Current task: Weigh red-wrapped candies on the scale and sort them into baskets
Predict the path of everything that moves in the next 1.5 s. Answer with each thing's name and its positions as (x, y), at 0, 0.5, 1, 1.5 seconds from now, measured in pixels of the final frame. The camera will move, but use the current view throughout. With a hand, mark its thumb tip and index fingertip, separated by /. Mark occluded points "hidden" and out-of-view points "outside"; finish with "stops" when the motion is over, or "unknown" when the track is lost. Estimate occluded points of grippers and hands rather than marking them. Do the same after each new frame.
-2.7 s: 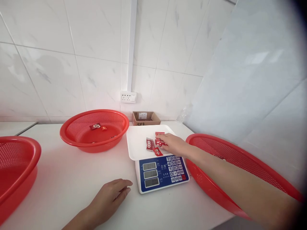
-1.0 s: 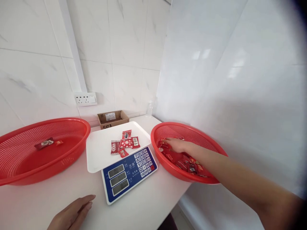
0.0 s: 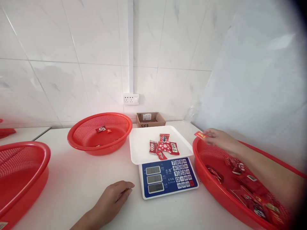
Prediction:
left hand: (129, 189)/(135, 188) (127, 190)/(133, 188) (127, 190)/(133, 188) (117, 177)/(121, 171)

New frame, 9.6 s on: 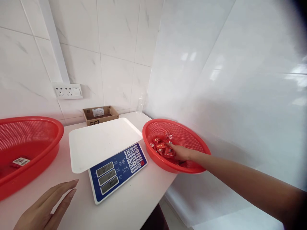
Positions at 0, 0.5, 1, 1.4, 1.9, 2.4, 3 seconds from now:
handful of red candy packets: (167, 151) (166, 142) (166, 134) (128, 128) (112, 137) (112, 138) (111, 141)
right hand: (174, 158)/(164, 143) (169, 146)/(163, 141) (168, 133)/(164, 129) (128, 127)/(125, 120) (115, 125)/(113, 119) (114, 130)/(116, 122) (114, 145)/(111, 137)

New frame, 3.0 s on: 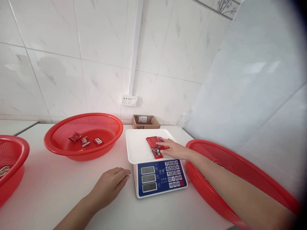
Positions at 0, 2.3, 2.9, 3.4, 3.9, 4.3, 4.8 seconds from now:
handful of red candy packets: (155, 146) (148, 142) stops
small bunch of red candies: hidden (209, 148) (170, 146) (165, 149) (161, 147) (157, 145) (160, 148)
right hand: (159, 150)/(156, 143) (204, 145)/(204, 146) (170, 148)/(171, 147) (164, 138)/(164, 131) (146, 148)/(147, 138) (153, 141)/(152, 132) (163, 138)/(163, 134)

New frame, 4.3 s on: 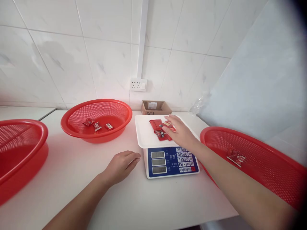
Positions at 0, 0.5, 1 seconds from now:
right hand: (164, 127)/(163, 117) (175, 124)/(174, 120) (164, 119)/(164, 123)

